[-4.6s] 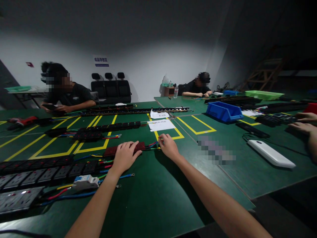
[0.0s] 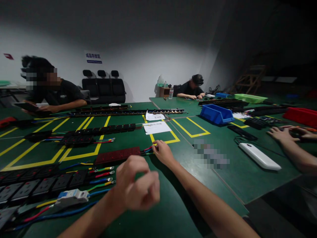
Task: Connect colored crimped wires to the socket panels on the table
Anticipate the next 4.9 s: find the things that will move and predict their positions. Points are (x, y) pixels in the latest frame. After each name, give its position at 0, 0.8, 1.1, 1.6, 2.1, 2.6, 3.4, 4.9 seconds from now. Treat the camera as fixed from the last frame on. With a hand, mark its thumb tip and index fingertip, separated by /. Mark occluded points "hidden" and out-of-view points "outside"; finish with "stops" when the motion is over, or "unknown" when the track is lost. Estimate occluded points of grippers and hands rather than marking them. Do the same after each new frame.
left hand: (148, 172)/(151, 166) (136, 156)/(136, 147) stops
right hand: (153, 146)/(153, 144) (151, 147)/(152, 148) (152, 145)/(156, 149) (151, 145)/(153, 149) (148, 147)/(149, 150) (152, 145)/(155, 149) stops

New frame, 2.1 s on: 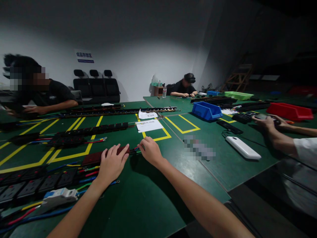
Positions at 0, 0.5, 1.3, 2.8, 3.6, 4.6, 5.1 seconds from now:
right hand: (139, 145)/(140, 148) (144, 143)/(146, 146) (144, 143)/(147, 146) (144, 144)/(147, 146) (143, 144)/(145, 146) (212, 150)/(209, 146) (210, 150)/(208, 145)

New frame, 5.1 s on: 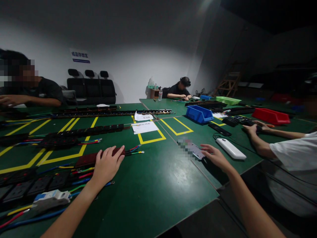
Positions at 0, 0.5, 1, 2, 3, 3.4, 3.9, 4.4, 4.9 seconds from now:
left hand: (122, 155)/(123, 146) (123, 155)/(124, 146) (124, 156)/(124, 146) (125, 156)/(127, 148) (125, 157)/(127, 148) (131, 155)/(127, 151) stops
right hand: (202, 151)/(200, 146) (202, 151)/(199, 146) (196, 148)/(195, 145) (188, 148)/(192, 139) (141, 146)/(141, 146) stops

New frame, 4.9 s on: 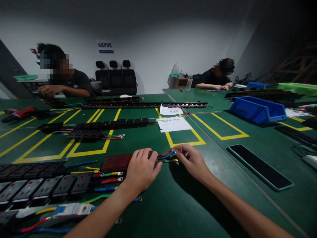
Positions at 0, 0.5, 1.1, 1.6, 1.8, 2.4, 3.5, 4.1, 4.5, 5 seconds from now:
right hand: (177, 151)/(173, 149) (179, 152)/(175, 151) (179, 150)/(175, 150) (177, 150)/(175, 151) (177, 150)/(175, 150) (178, 149)/(177, 152) (179, 153)/(178, 155) (178, 156)/(171, 153) (182, 153)/(175, 152) (181, 153)/(176, 152)

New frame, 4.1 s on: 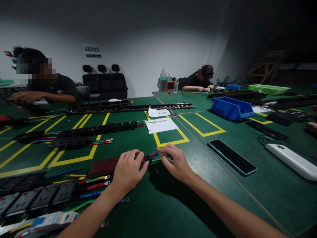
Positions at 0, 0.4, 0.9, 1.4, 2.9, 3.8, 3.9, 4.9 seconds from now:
left hand: (146, 161)/(144, 156) (146, 162)/(144, 156) (147, 162)/(144, 156) (146, 162)/(144, 156) (146, 162)/(143, 156) (146, 162)/(144, 156) (147, 162)/(144, 156) (147, 162)/(141, 150)
right hand: (163, 155)/(156, 153) (167, 152)/(161, 152) (167, 153)/(162, 152) (163, 154)/(156, 152) (167, 153)/(161, 152) stops

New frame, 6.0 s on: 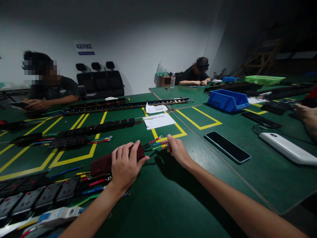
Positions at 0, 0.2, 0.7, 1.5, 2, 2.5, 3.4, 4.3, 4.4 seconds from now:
left hand: (147, 156)/(138, 142) (148, 157)/(140, 142) (148, 157)/(140, 142) (149, 158)/(141, 143) (148, 157)/(141, 145) stops
right hand: (167, 134)/(161, 146) (164, 138)/(165, 143) (164, 141)/(161, 139) (164, 143)/(162, 142) (166, 144)/(162, 142) (163, 144)/(160, 142) (167, 145)/(161, 143) stops

